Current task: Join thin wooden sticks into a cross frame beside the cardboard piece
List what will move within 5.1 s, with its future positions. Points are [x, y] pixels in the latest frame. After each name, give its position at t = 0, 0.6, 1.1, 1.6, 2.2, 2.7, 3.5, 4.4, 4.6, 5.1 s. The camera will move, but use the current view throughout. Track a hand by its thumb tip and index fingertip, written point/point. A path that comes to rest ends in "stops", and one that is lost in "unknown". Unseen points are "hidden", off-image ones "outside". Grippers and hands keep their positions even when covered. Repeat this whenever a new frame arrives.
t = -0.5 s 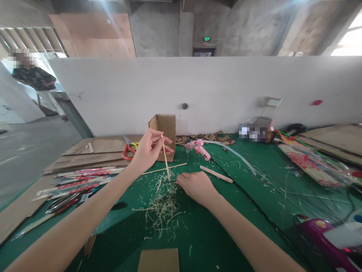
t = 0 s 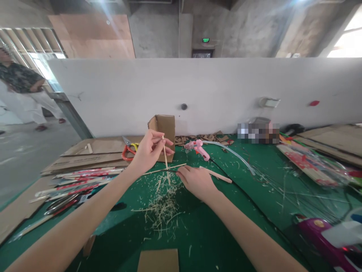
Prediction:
right hand: [179, 174]/[182, 176] [179, 179]/[180, 179] [183, 179]/[178, 175] [188, 179]/[177, 174] [191, 180]/[177, 173] [191, 180]/[177, 173] [183, 180]/[178, 174] [177, 177]/[181, 178] [178, 178]/[183, 180] [177, 176]/[182, 177]

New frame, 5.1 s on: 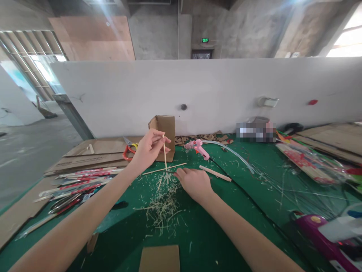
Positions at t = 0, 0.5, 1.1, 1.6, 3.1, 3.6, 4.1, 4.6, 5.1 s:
left hand: [167, 140]/[166, 136] [166, 140]/[163, 136] [165, 140]/[159, 138] [165, 141]/[159, 136] [164, 142]/[160, 135] [163, 142]/[158, 128] [164, 140]/[154, 122] stops

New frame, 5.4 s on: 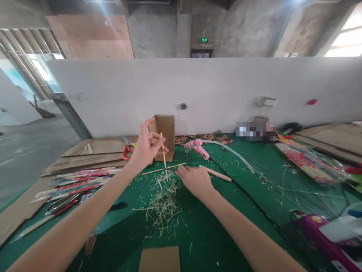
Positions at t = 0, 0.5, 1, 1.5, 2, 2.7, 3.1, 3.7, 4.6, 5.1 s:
small craft knife: [173, 171] [174, 179] [174, 171] [173, 173] [174, 179] [173, 176] [173, 174] [173, 174] [171, 172] [172, 176]
left hand: [165, 140]/[155, 120] [165, 139]/[156, 123] [165, 140]/[155, 122] [164, 140]/[155, 123] [165, 140]/[157, 123] [163, 139]/[156, 124] [165, 140]/[158, 125] [167, 141]/[165, 129] [169, 143]/[169, 134] [170, 144]/[171, 134]

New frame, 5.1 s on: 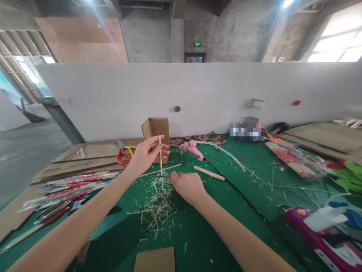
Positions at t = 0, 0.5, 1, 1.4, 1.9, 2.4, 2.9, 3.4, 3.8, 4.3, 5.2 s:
left hand: [163, 146]/[164, 136] [163, 145]/[165, 137] [163, 145]/[165, 137] [163, 145]/[166, 136] [163, 145]/[166, 137] [163, 145]/[166, 137] [165, 146]/[168, 142] [164, 145]/[167, 145] stops

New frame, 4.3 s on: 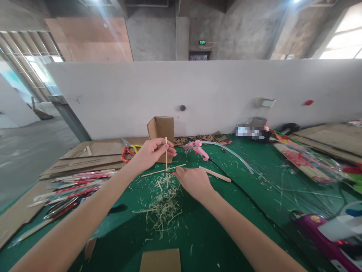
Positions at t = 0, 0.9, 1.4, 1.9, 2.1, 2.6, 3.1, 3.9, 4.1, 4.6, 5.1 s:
small craft knife: [172, 173] [171, 172] [171, 184] [171, 173] [171, 181] [171, 178] [172, 174] [171, 177] [169, 180] [171, 177] [172, 173]
left hand: [169, 146]/[174, 147] [167, 144]/[172, 145] [167, 145]/[171, 146] [168, 145]/[171, 147] [167, 144]/[170, 147] [167, 144]/[170, 146] [167, 144]/[170, 147] [166, 143]/[171, 147] [167, 143]/[172, 147] [167, 144]/[172, 147] [166, 145]/[170, 138]

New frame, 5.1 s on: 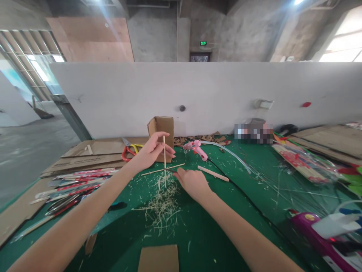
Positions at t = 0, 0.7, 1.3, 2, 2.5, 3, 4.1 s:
left hand: [166, 145]/[169, 138] [166, 144]/[165, 137] [165, 143]/[165, 144] [168, 142]/[168, 144] [168, 145]/[169, 143] [168, 146]/[170, 144] [167, 146]/[169, 148]

